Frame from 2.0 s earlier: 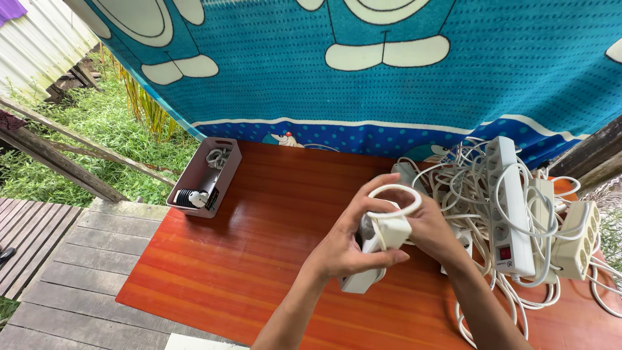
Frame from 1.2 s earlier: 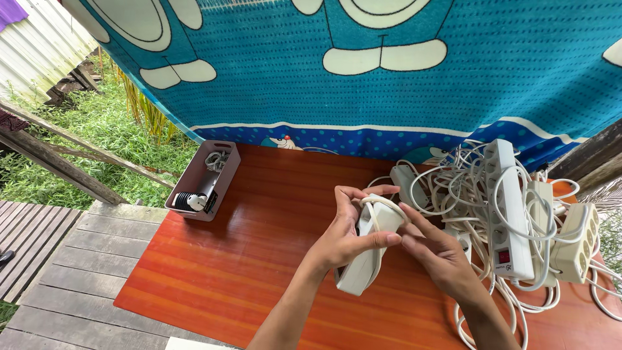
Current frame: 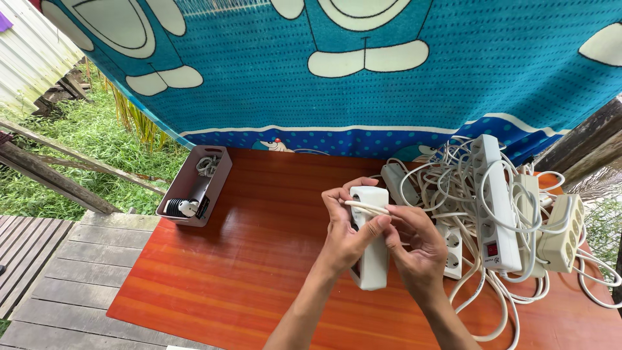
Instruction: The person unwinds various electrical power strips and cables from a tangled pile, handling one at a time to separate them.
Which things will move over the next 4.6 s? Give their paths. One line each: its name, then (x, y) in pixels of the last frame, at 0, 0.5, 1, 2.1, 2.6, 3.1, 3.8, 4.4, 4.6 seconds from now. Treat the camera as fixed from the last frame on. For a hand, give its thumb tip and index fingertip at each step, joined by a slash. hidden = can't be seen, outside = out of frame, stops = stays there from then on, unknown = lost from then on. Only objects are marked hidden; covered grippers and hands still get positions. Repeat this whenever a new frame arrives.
small white power strip with cord: (371, 240) (367, 242) (365, 237) (350, 239) (361, 223) (349, 209) (342, 204) (333, 220) (330, 224)
left hand: (384, 218)/(350, 199) (376, 216)/(370, 188) (367, 205)/(364, 189) (356, 196)/(369, 186) (378, 199)/(369, 181) (366, 194)/(350, 175) (355, 192)/(335, 183) (347, 208)/(327, 198) (346, 216)/(333, 202)
right hand: (383, 231)/(388, 209) (380, 226)/(384, 206) (373, 221)/(379, 209) (385, 210)/(376, 206) (381, 205)/(371, 202) (379, 206)/(370, 192) (348, 236)/(351, 220) (341, 243)/(349, 229) (344, 246)/(348, 235)

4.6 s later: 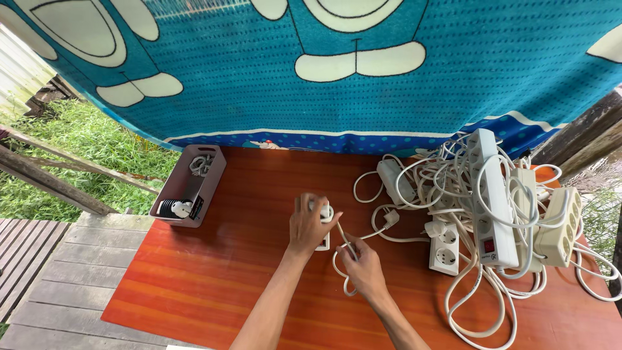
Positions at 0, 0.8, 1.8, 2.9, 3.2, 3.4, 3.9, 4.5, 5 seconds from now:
small white power strip with cord: (324, 225) (320, 232) (322, 236) (321, 248) (327, 246) (326, 245) (321, 243) (336, 247) (319, 243)
left hand: (341, 215)/(326, 202) (336, 220)/(321, 205) (328, 209)/(323, 213) (348, 234)/(323, 247) (346, 227)/(324, 239) (330, 215)/(319, 232) (336, 218)/(322, 231) (353, 230)/(340, 245) (317, 211)/(318, 226)
right hand: (339, 247)/(343, 235) (333, 248)/(337, 238) (317, 249)/(330, 234) (329, 248)/(330, 247) (341, 236)/(333, 238) (337, 232)/(331, 226) (332, 237)/(326, 229) (347, 233)/(347, 231) (320, 237)/(324, 218)

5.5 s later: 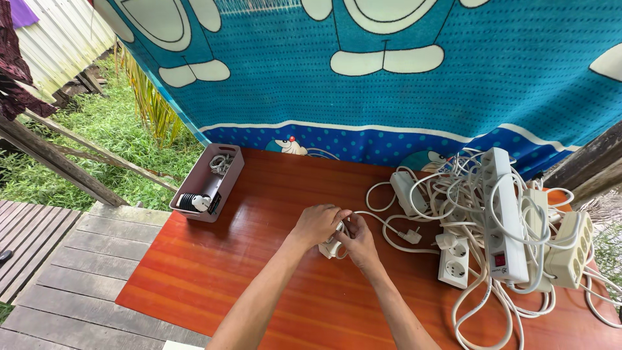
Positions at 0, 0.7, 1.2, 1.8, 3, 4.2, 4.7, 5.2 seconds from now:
left hand: (346, 212)/(338, 220) (335, 206)/(337, 221) (344, 200)/(335, 217) (334, 200)/(328, 206) (353, 209)/(339, 220) (342, 203)/(333, 215) (336, 201)/(332, 214) (354, 211)/(347, 230)
right hand: (336, 231)/(344, 214) (350, 229)/(360, 217) (347, 253)/(350, 247) (329, 249)/(343, 244) (362, 226)/(360, 223) (352, 242)/(349, 237) (331, 249)/(347, 230) (343, 243)/(346, 232)

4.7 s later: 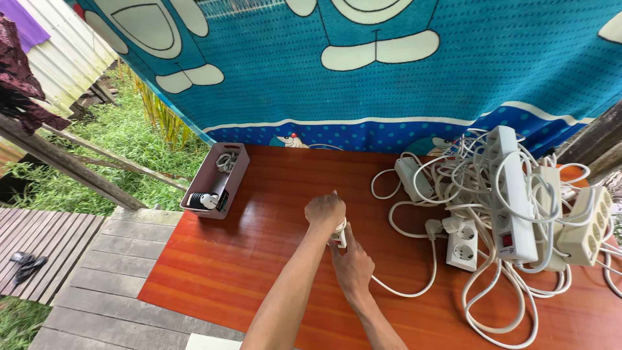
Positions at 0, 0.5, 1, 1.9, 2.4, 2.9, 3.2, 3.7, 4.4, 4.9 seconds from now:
left hand: (335, 195)/(332, 208) (352, 203)/(348, 222) (347, 200)/(342, 214) (349, 204)/(345, 225) (335, 198)/(331, 217) (326, 194)/(328, 213) (342, 191)/(337, 199) (361, 213)/(351, 220) (339, 196)/(337, 215) (354, 213)/(345, 219)
right hand: (332, 242)/(347, 222) (343, 235)/(347, 225) (350, 227)/(348, 219) (352, 223)/(348, 223) (346, 223)/(340, 219) (325, 234)/(344, 211) (331, 234)/(340, 214) (339, 235)/(341, 227) (344, 228)/(344, 212) (347, 228)/(345, 218)

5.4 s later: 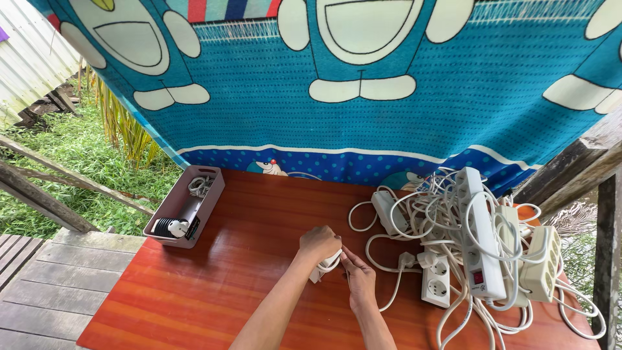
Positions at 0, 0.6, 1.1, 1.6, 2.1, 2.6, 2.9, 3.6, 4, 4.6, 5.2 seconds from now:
small white power strip with cord: (325, 263) (338, 261) (325, 267) (326, 266) (322, 268) stops
left hand: (336, 238)/(329, 247) (350, 246)/(351, 243) (340, 239)/(331, 250) (338, 236)/(330, 248) (333, 245)/(326, 247) (328, 230)/(324, 245) (322, 230)/(320, 248) (334, 237)/(324, 246) (336, 248)/(323, 252) (341, 245)/(332, 251) (345, 248)/(334, 259)
right hand: (343, 254)/(340, 247) (347, 254)/(341, 249) (341, 247)/(342, 247) (338, 251)/(339, 247) (338, 249)/(337, 246) (337, 258)/(328, 247) (331, 263)/(328, 246) (320, 266)/(327, 248) (323, 270)/(328, 253) (334, 269)/(339, 256) (340, 269)/(342, 259)

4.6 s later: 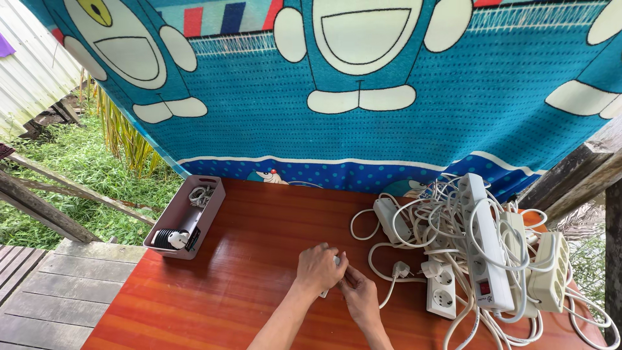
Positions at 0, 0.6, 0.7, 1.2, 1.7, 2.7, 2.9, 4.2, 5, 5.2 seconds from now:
small white power strip with cord: (328, 278) (325, 281) (323, 281) (322, 285) (328, 280) (331, 279) (328, 278) (323, 274) (320, 266) (323, 267)
left hand: (343, 253)/(333, 260) (347, 256)/(336, 268) (345, 260)/(331, 270) (323, 253)/(318, 263) (328, 246)/(325, 259) (346, 261)/(343, 266) (342, 252)/(336, 262) (329, 245)/(325, 258) (318, 232)/(319, 246) (328, 227)/(319, 253)
right hand: (336, 279)/(341, 264) (342, 278)/(344, 267) (341, 279)/(343, 268) (324, 282)/(326, 264) (333, 279)/(333, 263) (326, 284)/(344, 262) (323, 286)/(339, 262) (377, 257)/(370, 249) (335, 285)/(333, 280) (327, 288)/(325, 282)

